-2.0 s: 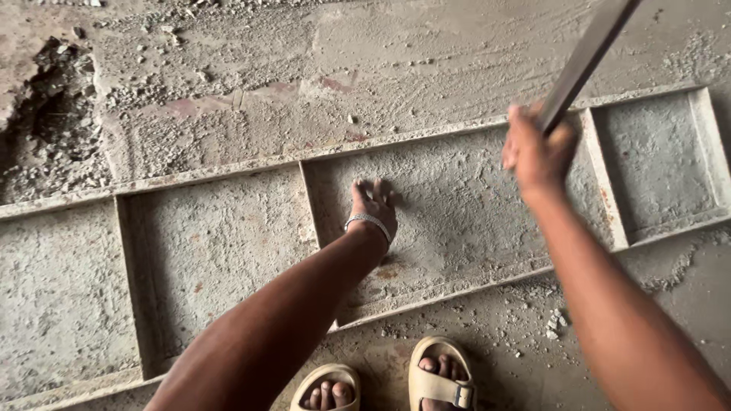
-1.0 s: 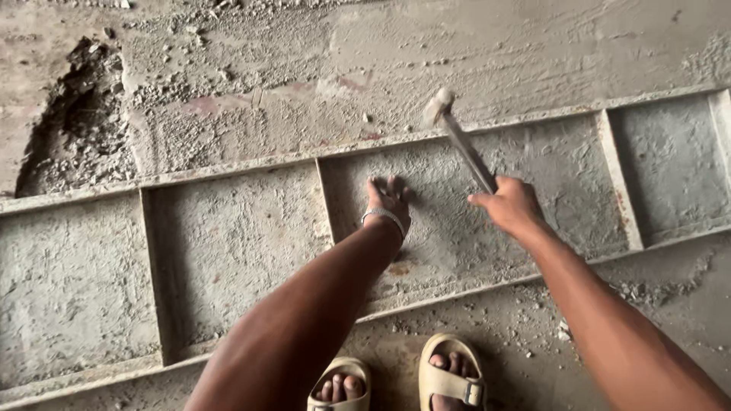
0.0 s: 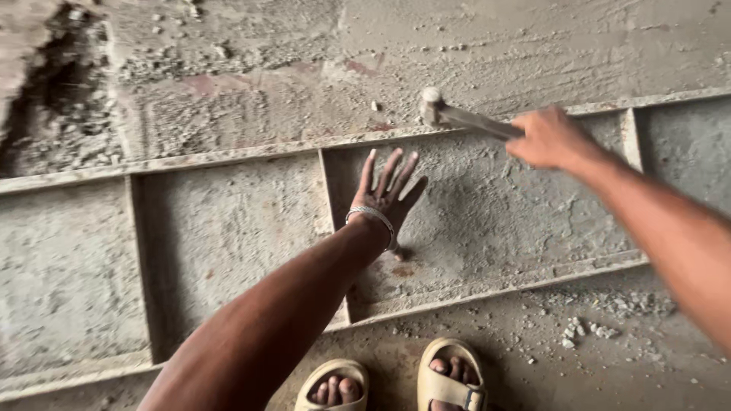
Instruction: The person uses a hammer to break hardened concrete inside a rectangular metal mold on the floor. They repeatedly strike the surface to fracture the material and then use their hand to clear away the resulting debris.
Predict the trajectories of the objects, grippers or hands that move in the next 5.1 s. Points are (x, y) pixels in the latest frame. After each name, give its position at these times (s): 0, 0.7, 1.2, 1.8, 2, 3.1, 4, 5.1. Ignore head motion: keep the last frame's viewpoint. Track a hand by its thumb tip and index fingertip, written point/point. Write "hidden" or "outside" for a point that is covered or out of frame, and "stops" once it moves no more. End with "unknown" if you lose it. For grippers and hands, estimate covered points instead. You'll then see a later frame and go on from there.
metal-handled hammer: (480, 122) (504, 21) (533, 20) (497, 105) (524, 21) (472, 71) (456, 130) (556, 48)
left hand: (403, 264)/(424, 178) (404, 266)/(424, 189) (406, 268)/(419, 191) (406, 270)/(416, 192) (407, 268)/(422, 190) (405, 265)/(415, 189) (397, 244)/(411, 175) (381, 239)/(398, 197)
right hand: (510, 145)/(511, 144) (521, 57)/(536, 41) (516, 57)/(534, 63) (553, 98)/(564, 93) (528, 53)/(523, 23) (487, 106)/(512, 104) (479, 159)/(496, 148) (520, 79)/(520, 102)

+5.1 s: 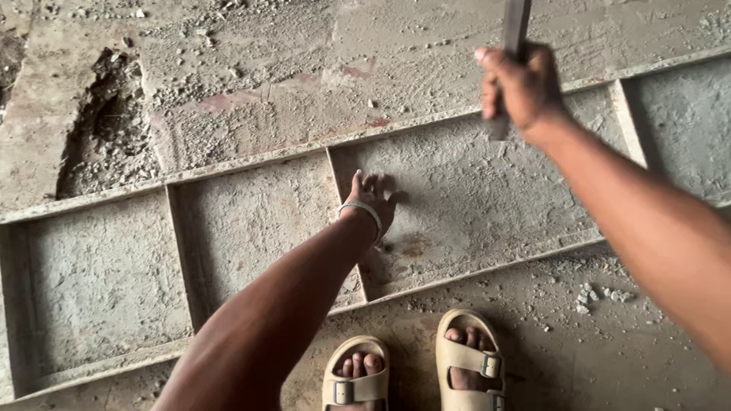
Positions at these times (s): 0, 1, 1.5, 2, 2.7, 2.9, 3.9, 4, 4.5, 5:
metal-handled hammer: (515, 29) (491, 126) (523, 111) (571, 79) (514, 97) (509, 96) (517, 116) (520, 125) (503, 154) (595, 45)
left hand: (385, 226)/(399, 186) (409, 164)/(397, 116) (411, 168)/(402, 119) (405, 171)/(394, 116) (393, 145)/(394, 136) (398, 148)/(402, 137) (407, 156)/(420, 136) (410, 153)/(419, 135) (380, 212)/(386, 167) (386, 223)/(392, 162)
right hand: (485, 61)/(491, 82) (489, 164)/(505, 172) (509, 139)/(515, 156) (549, 130)/(563, 113) (541, 83)/(528, 85) (540, 76)/(545, 84) (531, 131)/(562, 130) (535, 141)/(560, 148) (504, 195)/(519, 176) (557, 103)/(554, 115)

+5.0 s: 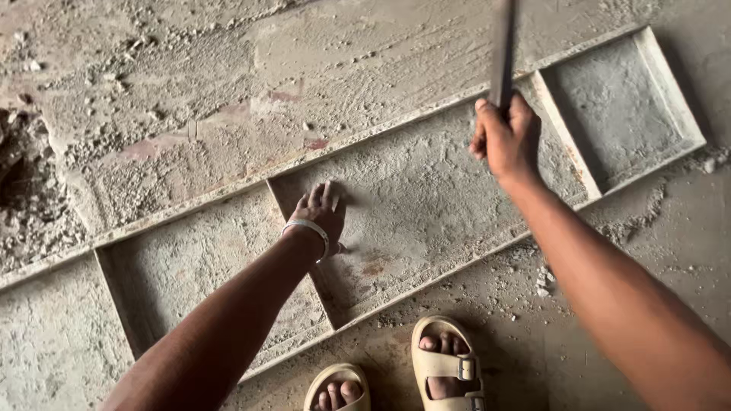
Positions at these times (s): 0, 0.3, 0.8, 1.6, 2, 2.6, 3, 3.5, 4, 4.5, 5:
metal-handled hammer: (503, 51) (421, 142) (436, 120) (395, 156) (440, 57) (418, 72) (381, 159) (402, 97) (367, 85) (319, 154) (325, 171)
left hand: (347, 254)/(342, 191) (339, 248)/(337, 190) (348, 251)/(337, 189) (344, 227)/(336, 189) (348, 246)/(339, 187) (348, 230)/(342, 188) (346, 213)/(344, 184) (347, 221)/(353, 182) (344, 245)/(345, 197) (338, 233)/(338, 204) (339, 239)/(337, 209)
right hand: (481, 111)/(482, 121) (425, 174)/(441, 174) (430, 151)/(439, 158) (400, 187)/(413, 195) (410, 104)/(408, 125) (404, 123)/(404, 142) (390, 193)/(406, 199) (378, 152)/(386, 164) (358, 143)/(367, 157) (340, 184)/(363, 189) (348, 200)/(369, 203)

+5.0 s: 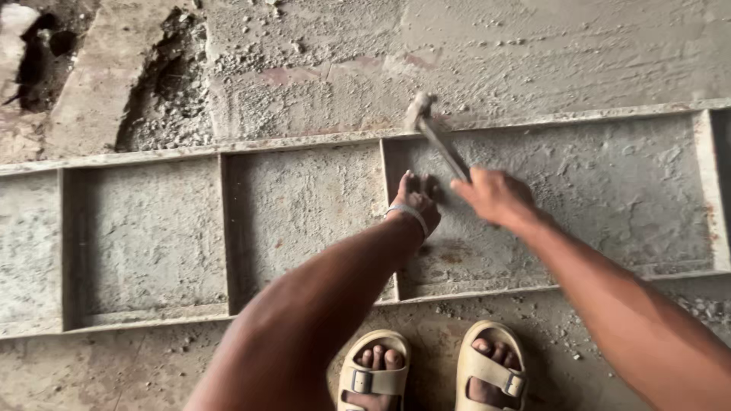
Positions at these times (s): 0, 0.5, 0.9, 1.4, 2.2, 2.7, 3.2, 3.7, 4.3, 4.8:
metal-handled hammer: (443, 146) (466, 108) (461, 95) (471, 142) (480, 115) (462, 146) (530, 56) (438, 144) (427, 159) (505, 84)
left hand: (426, 217)/(433, 187) (423, 218)/(427, 194) (425, 213)/(431, 186) (421, 215)/(431, 185) (416, 202)/(423, 153) (414, 212)/(414, 139) (341, 231)/(329, 158) (335, 236)/(327, 160) (337, 233)/(330, 163) (341, 234)/(329, 159)
right hand: (455, 183)/(474, 194) (458, 162)/(470, 180) (467, 149)/(480, 165) (472, 176)/(490, 184) (435, 129)/(450, 139) (471, 183)/(486, 188) (499, 124)/(508, 141) (447, 183)/(461, 195) (439, 191)/(452, 193) (483, 133)/(478, 156)

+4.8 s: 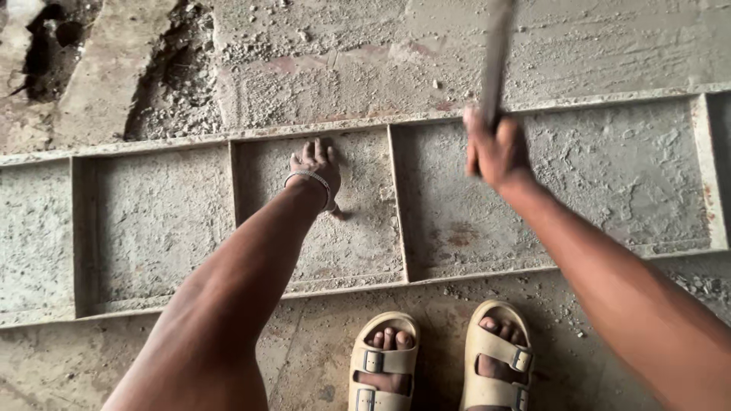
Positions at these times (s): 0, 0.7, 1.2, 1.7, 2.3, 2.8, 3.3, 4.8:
metal-handled hammer: (496, 63) (495, 83) (521, 64) (527, 107) (525, 133) (523, 143) (539, 148) (538, 245)
left hand: (339, 217)/(327, 144) (349, 223)/(332, 146) (347, 225)/(330, 146) (341, 215)/(333, 144) (358, 223)/(332, 149) (357, 218)/(335, 146) (371, 182)/(362, 167) (432, 231)/(451, 181)
right hand: (474, 112)/(471, 136) (475, 131)/(479, 152) (502, 118)/(511, 132) (524, 152)/(538, 162) (537, 177)/(546, 182) (529, 191)/(539, 198) (541, 182)/(547, 193) (541, 282)/(556, 290)

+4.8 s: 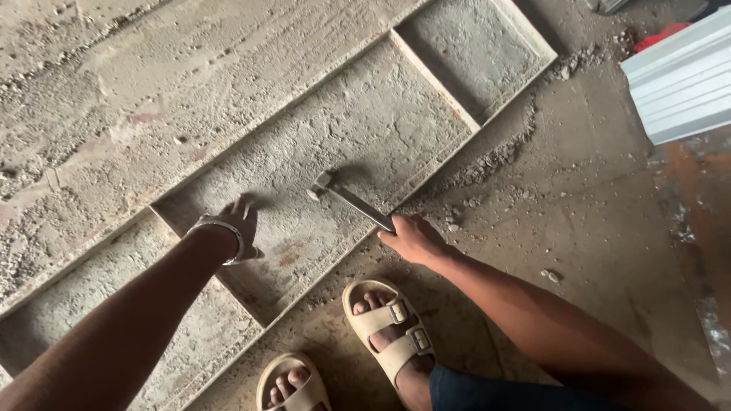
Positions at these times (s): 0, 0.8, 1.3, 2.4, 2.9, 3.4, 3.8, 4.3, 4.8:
metal-handled hammer: (359, 205) (530, 109) (503, 122) (430, 245) (431, 97) (402, 144) (399, 165) (468, 101) (431, 113)
long rectangular metal mold with dividers: (208, 267) (208, 267) (208, 267) (181, 261) (160, 231) (159, 232) (154, 229) (161, 231) (166, 226)
left hand: (265, 256)/(254, 202) (312, 299)/(301, 212) (313, 303)/(309, 215) (303, 283)/(298, 280) (274, 259)/(264, 259) (277, 265)/(275, 258) (273, 272)/(268, 262) (275, 272)/(271, 260) (274, 259)/(275, 249)
right hand: (379, 232)/(394, 229) (498, 162)/(504, 179) (479, 172)/(490, 184) (434, 254)/(434, 284) (438, 132)/(439, 167) (412, 173)/(430, 189) (410, 185)/(418, 201) (419, 148)/(423, 164) (400, 165)/(418, 183)

